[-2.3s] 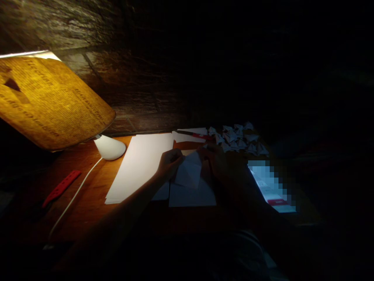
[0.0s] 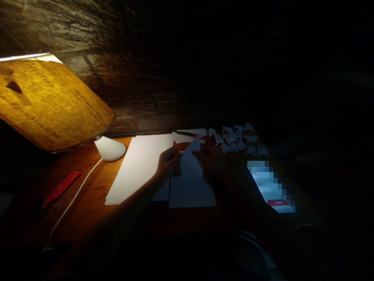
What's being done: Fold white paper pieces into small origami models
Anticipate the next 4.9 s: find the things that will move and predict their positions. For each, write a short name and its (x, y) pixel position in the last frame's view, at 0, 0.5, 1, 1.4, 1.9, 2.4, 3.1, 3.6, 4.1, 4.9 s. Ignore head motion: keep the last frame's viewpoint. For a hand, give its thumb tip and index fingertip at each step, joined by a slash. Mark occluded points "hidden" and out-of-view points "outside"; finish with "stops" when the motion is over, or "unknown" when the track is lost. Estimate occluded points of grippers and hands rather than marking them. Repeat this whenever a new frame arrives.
partly folded white origami paper: (192, 161) (189, 164) (192, 164) (194, 167) (194, 168) (196, 169) (195, 169) (194, 171) (193, 170) (191, 173)
left hand: (184, 153)/(177, 159) (187, 156)/(178, 163) (187, 157)/(180, 164) (191, 162)/(181, 167) (189, 163)/(181, 166) (189, 164)/(181, 167) (186, 163)/(180, 166) (185, 163)/(178, 167) (187, 160)/(181, 167) (189, 161)/(180, 166)
right hand: (191, 151)/(201, 158) (188, 158)/(195, 163) (189, 158)/(191, 159) (189, 160)/(195, 161) (190, 158)/(195, 159) (190, 160)/(195, 156) (194, 150)/(201, 156) (197, 146)/(204, 155) (199, 145)/(205, 154) (194, 150)/(200, 156)

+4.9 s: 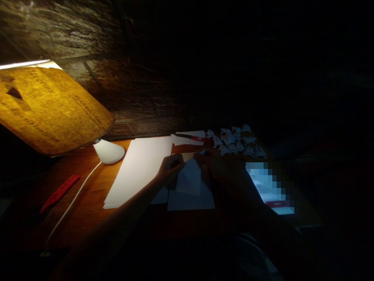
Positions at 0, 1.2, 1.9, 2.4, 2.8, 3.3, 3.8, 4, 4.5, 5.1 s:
partly folded white origami paper: (189, 176) (190, 172) (191, 162) (186, 165) (188, 166) (188, 167) (191, 170) (191, 171) (190, 171) (193, 170)
left hand: (188, 163)/(179, 168) (184, 162)/(177, 167) (185, 158)/(180, 159) (184, 156)/(180, 160) (191, 171)/(186, 158) (182, 158)/(180, 161) (176, 156)/(179, 157) (176, 153)/(181, 156) (188, 163)/(184, 156) (190, 163)/(187, 164)
right hand: (192, 153)/(198, 158) (200, 145)/(206, 155) (191, 155)/(196, 160) (190, 165)/(189, 164) (189, 166)/(188, 166) (190, 162)/(190, 163) (190, 159)/(187, 158) (189, 162)/(187, 160) (186, 162)/(192, 165) (188, 157)/(198, 163)

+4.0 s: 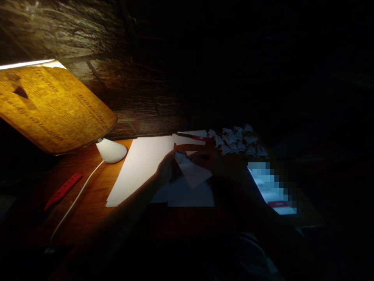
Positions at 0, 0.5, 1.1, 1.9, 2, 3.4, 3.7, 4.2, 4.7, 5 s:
partly folded white origami paper: (192, 170) (191, 171) (194, 169) (191, 174) (191, 175) (192, 172) (187, 166) (186, 154) (186, 167) (188, 165)
left hand: (178, 152)/(183, 155) (190, 163)/(185, 156) (192, 162)/(188, 163) (184, 155)/(179, 162) (184, 154)/(178, 161) (188, 157)/(183, 159) (187, 158)/(182, 159) (177, 154)/(176, 149) (180, 155)/(186, 155) (188, 160)/(183, 159)
right hand: (190, 161)/(188, 160) (188, 161)/(194, 165) (190, 156)/(200, 163) (185, 162)/(196, 168) (185, 162)/(196, 168) (186, 160)/(194, 166) (186, 164)/(191, 165) (198, 153)/(198, 148) (193, 158)/(192, 148) (191, 156)/(194, 148)

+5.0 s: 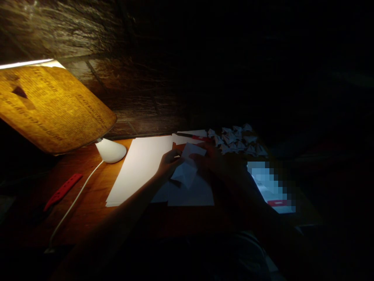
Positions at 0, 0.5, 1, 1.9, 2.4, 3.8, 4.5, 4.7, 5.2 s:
partly folded white origami paper: (188, 165) (190, 164) (189, 166) (188, 163) (191, 168) (191, 169) (192, 170) (192, 176) (194, 178)
left hand: (188, 160)/(183, 158) (190, 161)/(190, 153) (189, 160)/(188, 156) (188, 158)/(187, 154) (186, 155)/(183, 159) (189, 160)/(184, 164) (190, 161)/(184, 166) (193, 166)/(186, 170) (194, 169)/(185, 171)
right hand: (191, 156)/(194, 148) (191, 155)/(195, 153) (193, 155)/(196, 156) (192, 155)/(191, 155) (192, 157)/(193, 153) (192, 156)/(196, 160) (191, 158)/(193, 155) (190, 154)/(193, 161) (190, 154)/(194, 161)

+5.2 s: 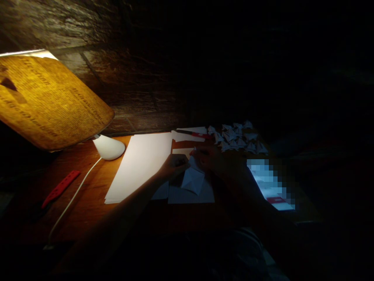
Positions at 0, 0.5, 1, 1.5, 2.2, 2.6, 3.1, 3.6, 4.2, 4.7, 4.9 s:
partly folded white origami paper: (193, 175) (193, 176) (193, 178) (193, 178) (190, 171) (191, 168) (189, 162) (186, 161) (182, 157) stops
left hand: (193, 166)/(185, 168) (194, 167)/(183, 169) (194, 169)/(182, 170) (193, 168)/(182, 170) (187, 162)/(180, 164) (187, 161)/(179, 164) (184, 157)/(177, 160) (180, 155)/(173, 158) (176, 152)/(169, 157) stops

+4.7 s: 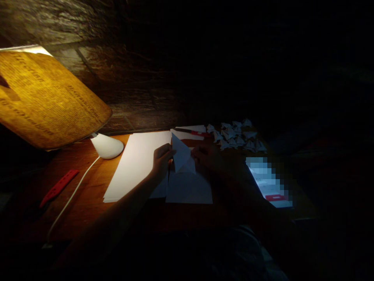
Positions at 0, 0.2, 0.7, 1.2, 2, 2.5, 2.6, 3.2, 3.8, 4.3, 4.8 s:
partly folded white origami paper: (182, 156) (183, 156) (190, 164) (187, 170) (187, 170) (187, 170) (186, 170) (188, 170) (183, 167) (181, 165) (180, 165)
left hand: (177, 151)/(169, 156) (177, 151)/(170, 156) (187, 158)/(180, 161) (185, 152)/(179, 159) (185, 154)/(182, 158) (186, 155)/(182, 159) (186, 156)/(181, 159) (187, 157)/(185, 158) (184, 153)/(179, 156) stops
right hand: (190, 152)/(193, 157) (192, 150)/(196, 157) (186, 156)/(191, 161) (181, 164)/(190, 168) (184, 158)/(192, 165) (184, 158)/(192, 164) (185, 158)/(191, 162) stops

